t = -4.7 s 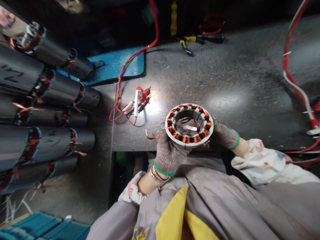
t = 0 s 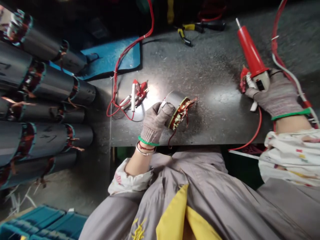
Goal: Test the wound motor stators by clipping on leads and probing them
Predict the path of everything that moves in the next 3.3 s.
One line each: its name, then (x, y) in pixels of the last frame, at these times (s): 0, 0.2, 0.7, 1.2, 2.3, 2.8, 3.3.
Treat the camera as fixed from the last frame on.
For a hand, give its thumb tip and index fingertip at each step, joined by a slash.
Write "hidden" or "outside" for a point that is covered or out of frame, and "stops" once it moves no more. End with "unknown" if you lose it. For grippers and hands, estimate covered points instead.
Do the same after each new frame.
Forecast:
copper-wound motor stator: (176, 111) (174, 110) (176, 108) (174, 108) (177, 106) (175, 107) (180, 101)
red and white high-voltage probe: (255, 65) (253, 66) (252, 76) stops
single red alligator clip lead: (245, 80) (244, 81) (243, 87) stops
black-handled screwdriver: (210, 26) (210, 26) (210, 26) (201, 25) (203, 122) (192, 113) (233, 115)
left hand: (170, 102)/(168, 110) (169, 100)/(169, 111) (172, 98)/(170, 108) (173, 99)/(172, 107) (172, 100)/(167, 110) (166, 99)/(164, 113) (183, 107)/(181, 103)
right hand: (245, 91)/(260, 79) (244, 84)/(274, 69) (190, 117)/(192, 114) (208, 25)/(213, 17) (214, 126)/(202, 120) (194, 118)/(191, 118) (222, 126)/(237, 110)

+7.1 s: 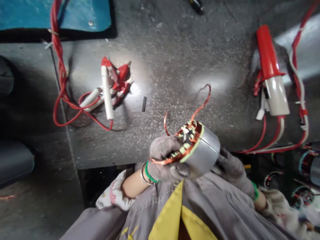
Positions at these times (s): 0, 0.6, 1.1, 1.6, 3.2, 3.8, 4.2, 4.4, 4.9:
copper-wound motor stator: (199, 149) (193, 144) (189, 141) (193, 145) (201, 152) stops
black-handled screwdriver: (220, 160) (219, 161) (222, 162) (222, 162) (238, 129) (248, 122) stops
small black slot wedge strip: (144, 104) (144, 104) (144, 104) (144, 104) (144, 104) (150, 122) outside (214, 212) (200, 140)
right hand: (212, 160)/(205, 148) (228, 169)/(224, 157) (236, 172)/(227, 158) (235, 173)/(229, 160) (234, 145)/(238, 129) (224, 174)/(229, 174) outside (225, 210)/(230, 219) (205, 145)/(201, 147)

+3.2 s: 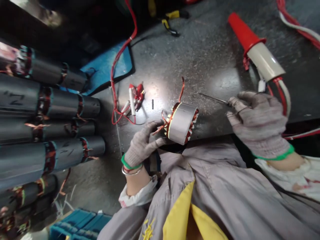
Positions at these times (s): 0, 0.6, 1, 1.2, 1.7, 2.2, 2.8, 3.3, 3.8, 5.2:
copper-wound motor stator: (182, 123) (181, 123) (181, 123) (181, 123) (181, 123) (180, 122) (176, 124) (168, 125) (161, 126) (160, 126)
black-handled screwdriver: (230, 104) (237, 94) (237, 94) (237, 94) (237, 94) (237, 94) (237, 94) (220, 94) (194, 117) hidden
small black slot wedge strip: (153, 104) (147, 109) (172, 168) (191, 164) (197, 123) (194, 122) (192, 121) hidden hidden hidden
left hand: (164, 135)/(159, 121) (146, 110)/(148, 106) (172, 168)/(165, 146) (187, 166)/(185, 152) (146, 135)/(131, 127) (177, 130)/(178, 123) (167, 130)/(170, 122) unknown
right hand: (222, 118)/(218, 101) (206, 140)/(201, 134) (180, 175)/(166, 170) (201, 164)/(193, 161) (201, 126)/(200, 130) (195, 124)/(202, 130) (195, 124)/(199, 128) (208, 107)/(211, 98) (191, 123)/(191, 117) unknown

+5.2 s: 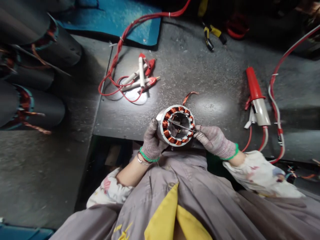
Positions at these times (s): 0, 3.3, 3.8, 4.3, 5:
copper-wound motor stator: (176, 126) (189, 62) stops
copper-wound motor stator: hidden (315, 33) hidden hidden (230, 133)
left hand: (155, 116)/(169, 116) (187, 99)/(182, 89) (190, 97)/(184, 85) (188, 118)/(187, 108) (194, 130)/(195, 126)

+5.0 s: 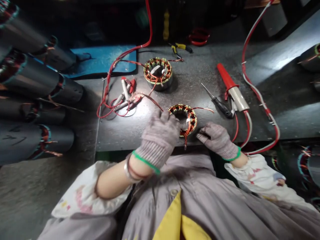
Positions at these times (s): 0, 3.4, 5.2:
copper-wound motor stator: (182, 121) (173, 129) (168, 133)
left hand: (173, 128)/(176, 125) (165, 141)/(170, 141) (170, 155)/(168, 141)
right hand: (198, 133)/(201, 134) (176, 145)/(177, 116) unknown

